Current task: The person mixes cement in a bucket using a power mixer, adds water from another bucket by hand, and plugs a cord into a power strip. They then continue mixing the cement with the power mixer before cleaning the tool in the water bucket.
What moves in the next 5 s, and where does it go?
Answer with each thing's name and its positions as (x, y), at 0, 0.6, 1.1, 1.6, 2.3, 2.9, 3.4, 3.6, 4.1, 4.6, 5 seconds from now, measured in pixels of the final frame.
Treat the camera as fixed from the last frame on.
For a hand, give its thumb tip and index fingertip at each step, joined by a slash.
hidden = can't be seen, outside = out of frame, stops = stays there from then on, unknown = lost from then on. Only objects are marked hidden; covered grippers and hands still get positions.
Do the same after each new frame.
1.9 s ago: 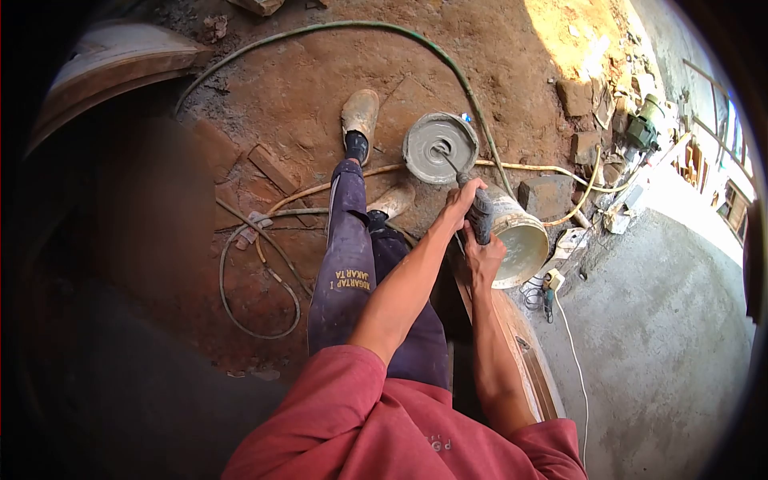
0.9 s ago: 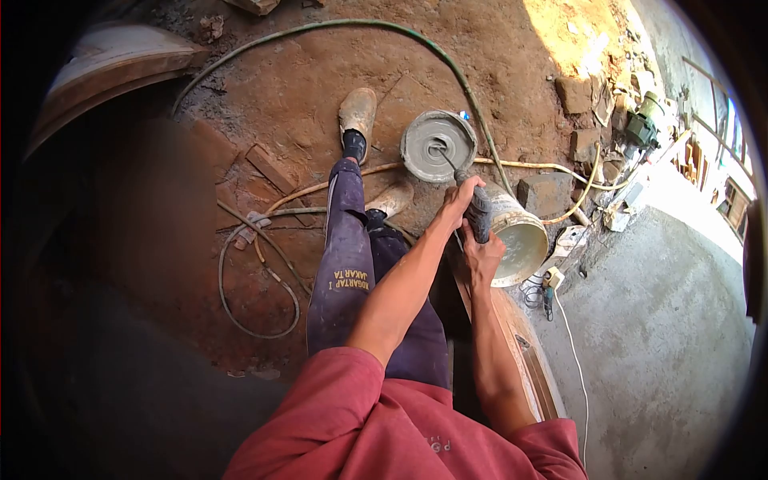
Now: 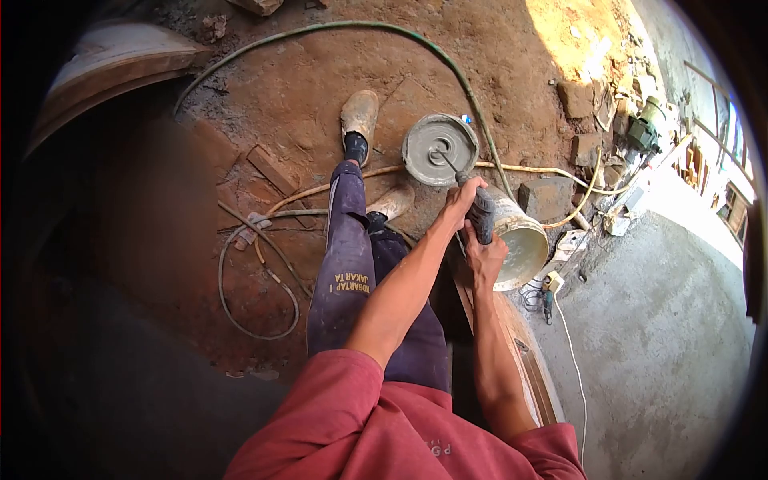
gray power mixer with paddle: (479, 203) (479, 204) (491, 238) (488, 277) (454, 291) (455, 291) (461, 294) (474, 291) (484, 286) (483, 291) (497, 308)
left hand: (481, 174)/(478, 188) (483, 180)/(481, 193) (501, 219)/(499, 231) (506, 277)/(494, 275) (468, 294)/(458, 283) (468, 295)/(456, 284) (480, 300)/(460, 288) (493, 299)/(468, 287) (498, 293)/(471, 277) (497, 298)/(471, 285) (516, 320)/(492, 312)
right hand: (467, 215)/(477, 229) (468, 216)/(480, 229) (487, 266)/(494, 269) (478, 310)/(482, 306) (443, 319)/(451, 318) (444, 319)/(449, 319) (449, 318)/(451, 323) (460, 318)/(455, 322) (474, 313)/(466, 313) (476, 319)/(466, 320) (490, 343)/(479, 339)

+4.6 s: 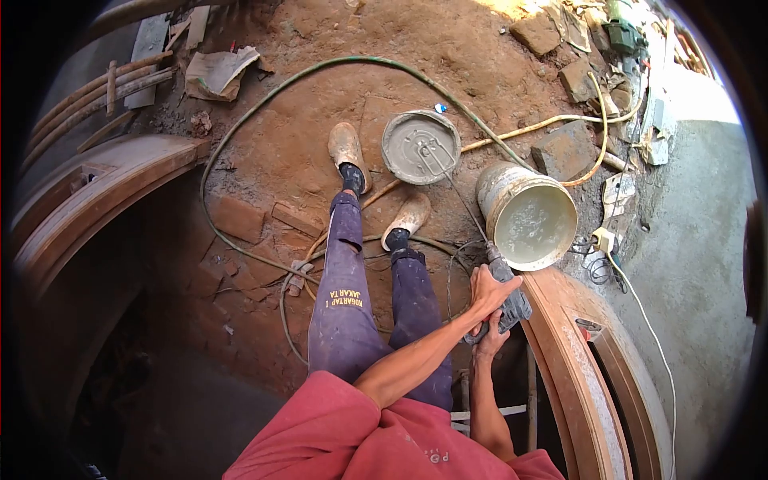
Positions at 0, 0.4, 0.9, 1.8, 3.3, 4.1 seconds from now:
gray power mixer with paddle: (502, 274) (513, 287) (564, 349) (548, 270) (490, 241) (492, 248)
left hand: (518, 277)/(489, 271) (534, 295)/(512, 294) (456, 276)/(450, 274) (281, 283)/(282, 287) (254, 285)/(256, 287) (238, 68)/(235, 84)
right hand: (498, 307)/(490, 311) (512, 331)/(503, 329) (555, 380)/(547, 377) (545, 288)/(544, 300) (463, 242)/(464, 254) (419, 309)/(416, 316)

